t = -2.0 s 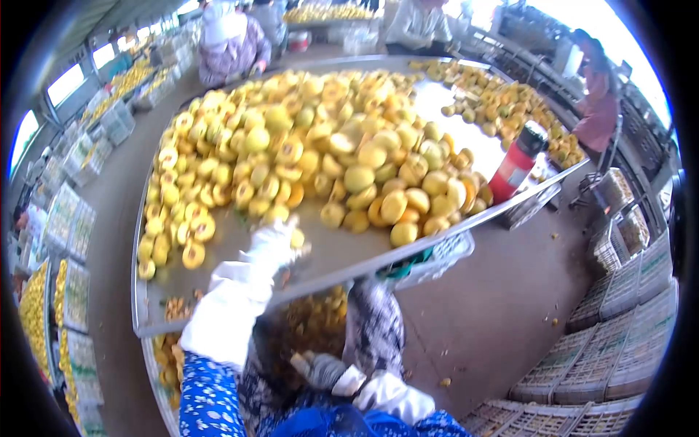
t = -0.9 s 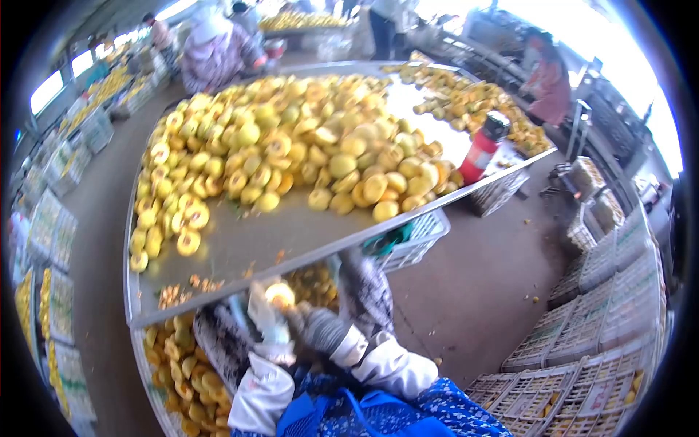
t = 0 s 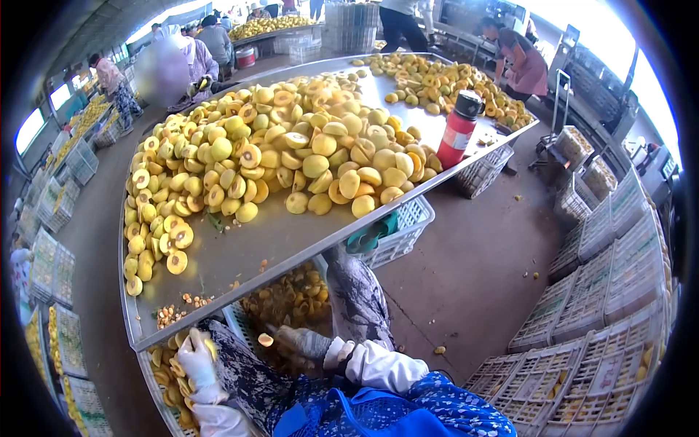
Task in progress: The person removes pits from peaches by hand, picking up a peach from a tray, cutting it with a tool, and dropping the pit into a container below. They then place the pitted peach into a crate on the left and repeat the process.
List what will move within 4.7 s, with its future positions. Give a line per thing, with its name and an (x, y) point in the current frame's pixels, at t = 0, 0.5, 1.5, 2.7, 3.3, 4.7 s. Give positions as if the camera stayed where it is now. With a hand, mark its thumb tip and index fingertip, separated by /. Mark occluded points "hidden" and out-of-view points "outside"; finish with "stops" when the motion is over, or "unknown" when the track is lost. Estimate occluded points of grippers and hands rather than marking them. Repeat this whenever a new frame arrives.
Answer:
small pitting knife: (272, 329) (288, 326) (273, 294) (286, 305) (290, 320) (271, 321)
yellow peach half: (349, 184) (358, 173) (262, 287) (281, 299) (290, 310) (257, 317)
left hand: (196, 329)/(204, 337) (364, 196)/(362, 166) (230, 275)/(257, 266) (260, 290)/(275, 286) (279, 296)/(290, 298) (245, 323)/(250, 317)
right hand: (279, 328)/(290, 352) (293, 331)/(289, 347) (285, 312)/(279, 301) (291, 310)/(288, 318) (298, 326)/(289, 339) (264, 336)/(268, 319)

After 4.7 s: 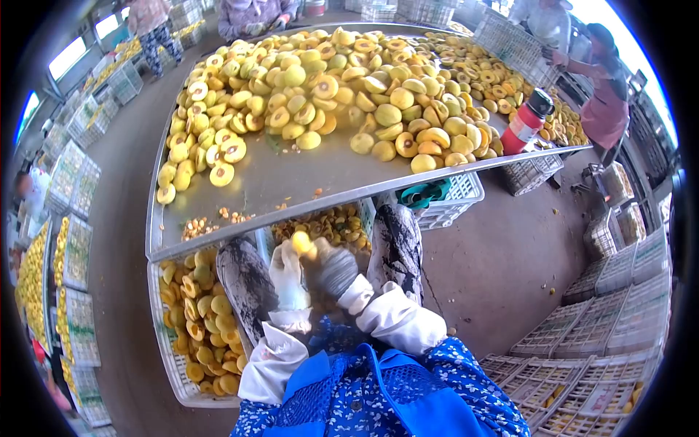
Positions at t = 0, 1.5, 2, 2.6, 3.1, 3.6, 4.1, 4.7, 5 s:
small pitting knife: (316, 249) (336, 247) (313, 213) (316, 232) (327, 250) (337, 265) (334, 263) (331, 225) (318, 237)
yellow peach half: hidden (289, 133) (300, 202) (311, 220) (325, 241) (239, 266) hidden hidden hidden
yellow peach half: (309, 140) (309, 140) (309, 140) (309, 140) (309, 140) (309, 140) (307, 153) (307, 206) (310, 216)
left hand: (289, 245)/(294, 241) (280, 119)/(283, 128) (273, 186)/(299, 184) (295, 210)/(310, 210) (321, 227)/(327, 232) (233, 250)/(235, 254) (306, 169)/(289, 153) (277, 197)/(307, 202) (280, 210)/(304, 208)
right hand: (304, 264)/(313, 247) (332, 252)/(332, 252) (325, 233)/(318, 215) (323, 246)/(316, 236) (328, 255)/(319, 276) (341, 259)/(338, 286) (335, 255)/(336, 281) (339, 242)/(332, 234) (327, 251)/(322, 240)

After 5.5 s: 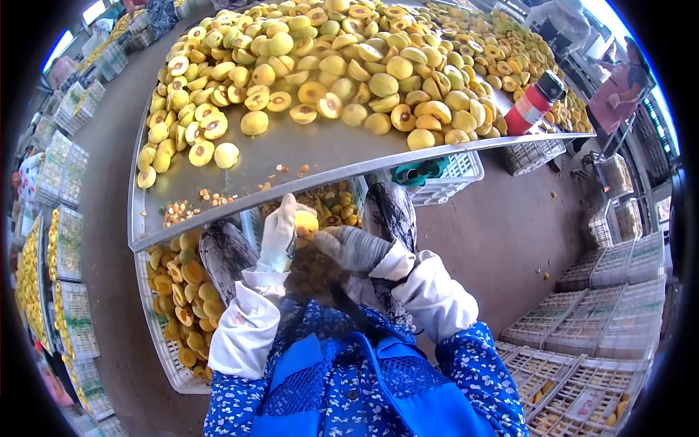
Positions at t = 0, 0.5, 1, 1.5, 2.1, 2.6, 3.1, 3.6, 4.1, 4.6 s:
small pitting knife: (310, 235) (311, 247) (304, 255) (321, 236) (301, 218) (305, 231) (313, 248) (324, 258) (301, 264) (303, 248)
yellow peach half: (305, 223) (292, 236) hidden hidden hidden hidden hidden hidden hidden hidden
yellow peach half: (226, 155) (226, 155) (228, 150) (256, 148) (292, 210) (303, 221) (314, 234) (320, 245) (255, 264) hidden
left hand: (286, 198)/(309, 212) (262, 209)/(291, 213) (235, 158)/(216, 141) (224, 148)/(251, 145) (265, 194)/(291, 192) (279, 202)/(303, 205) (301, 213)/(316, 220) (311, 227)/(320, 236) (235, 238)/(253, 245) (208, 152)/(192, 142)
right hand: (315, 243)/(312, 249) (311, 247)/(292, 260) (306, 259)/(297, 273) (321, 242)/(311, 236) (312, 239)/(304, 217) (312, 247)/(303, 240) (320, 253)/(307, 260) (324, 263)/(329, 279) (312, 257)/(305, 288) (311, 246)/(311, 270)

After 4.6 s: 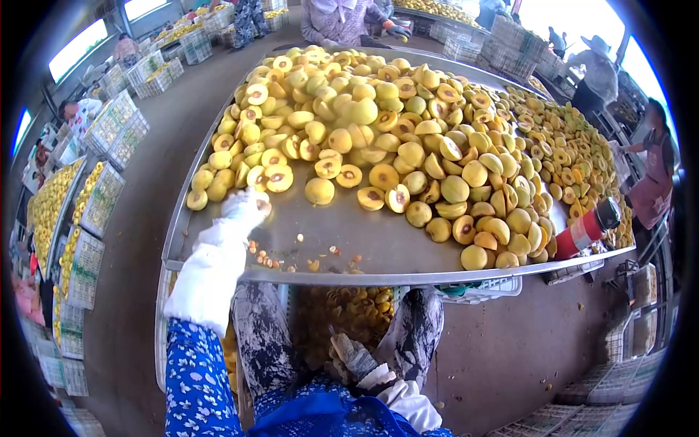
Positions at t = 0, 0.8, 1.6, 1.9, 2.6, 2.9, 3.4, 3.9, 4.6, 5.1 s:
small pitting knife: (333, 333) (341, 317) (347, 337) (349, 343) (308, 361) (330, 338) (323, 335) (331, 329) (345, 317) (337, 328)
yellow peach half: (260, 204) (332, 314) (351, 331) (353, 335) (291, 325) (311, 321) hidden hidden hidden hidden
yellow peach half: (370, 198) (370, 198) (370, 198) (370, 198) (370, 198) (370, 198) (370, 198) (374, 226) (329, 311) (333, 322)
left hand: (266, 206)/(253, 188) (313, 293)/(337, 288) (331, 311)/(343, 312) (343, 316)/(353, 316) (271, 300)/(295, 308) (287, 298)/(311, 301) (349, 210)/(334, 187) (375, 230)/(375, 212) (314, 294)/(338, 289) (312, 301)/(332, 298)
right hand: (341, 335)/(334, 354) (347, 342)/(347, 320) (347, 354)/(341, 338) (347, 356)/(340, 351) (323, 351)/(310, 368) (341, 346)/(330, 361) (332, 349)/(324, 347) (322, 338)/(320, 322) (350, 338)/(348, 320) (335, 346)/(338, 325)

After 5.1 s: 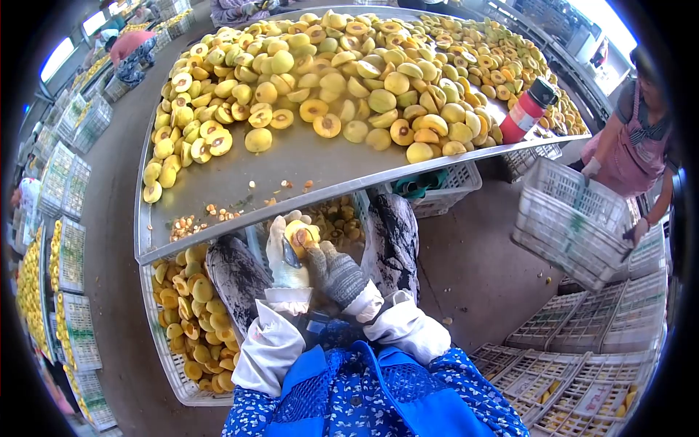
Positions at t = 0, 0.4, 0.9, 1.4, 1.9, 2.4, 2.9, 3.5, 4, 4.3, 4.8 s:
small pitting knife: (309, 247) (313, 246) (319, 259) (308, 266) (311, 258) (321, 228) (305, 244) (321, 254) (319, 274) (316, 250) (298, 256)
yellow peach half: (301, 237) (313, 238) (322, 246) hidden hidden hidden hidden hidden hidden hidden hidden
yellow peach half: (327, 126) (327, 126) (327, 126) (327, 126) (346, 136) (281, 212) (305, 234) (323, 244) (302, 255) (283, 267) hidden
left hand: (274, 222)/(293, 216) (285, 221)/(308, 221) (293, 220)/(325, 230) (254, 169)/(243, 156) (347, 141)/(341, 123) (254, 192)/(289, 193) (278, 222)/(299, 220) (310, 224)/(326, 231) (278, 236)/(302, 234) (265, 246)/(284, 246) (212, 268)/(209, 263)
right hand: (313, 267)/(309, 244) (317, 267)/(309, 247) (332, 255)/(324, 280) (317, 267)/(313, 290) (318, 257)/(320, 282) (331, 248)/(327, 246) (318, 263)/(312, 245) (328, 254)/(316, 270) (327, 268)/(314, 295) (309, 274)/(310, 263) (291, 283)/(292, 280)

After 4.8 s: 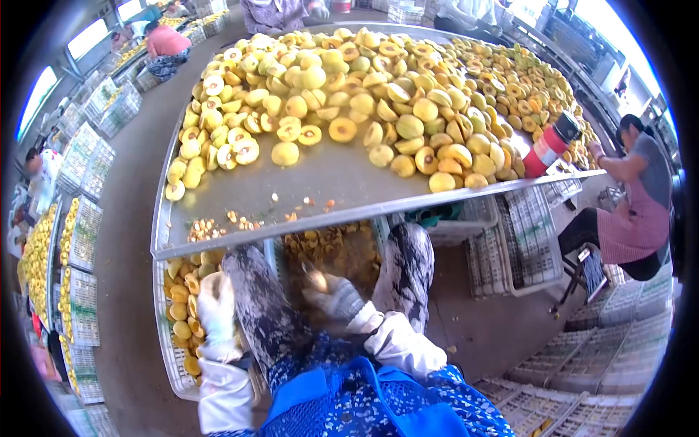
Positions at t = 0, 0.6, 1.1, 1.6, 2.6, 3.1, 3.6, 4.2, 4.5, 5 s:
small pitting knife: (312, 274) (325, 267) (319, 250) (313, 267) (325, 290) (320, 285) (296, 279) (310, 294) (305, 307) (315, 315)
yellow peach half: (285, 154) (292, 151) (302, 245) (313, 255) (327, 274) (283, 273) (308, 278) (305, 282) (307, 287) (318, 287)
left hand: (227, 274)/(225, 269) (302, 152)/(291, 151) (286, 227)/(305, 218) (296, 244)/(305, 234) (315, 261)/(330, 253) (257, 259)/(284, 252) (279, 264)/(309, 262) (280, 265)/(304, 264) (281, 268)/(311, 267) (293, 260)/(328, 264)
right hand: (303, 299)/(304, 296) (327, 278)/(331, 276) (328, 273)/(321, 254) (319, 286)/(316, 273) (331, 285)/(322, 309) (319, 300)/(318, 302) (298, 301)/(298, 290) (315, 309)/(317, 306) (314, 313)/(317, 330) (324, 311)/(325, 337)

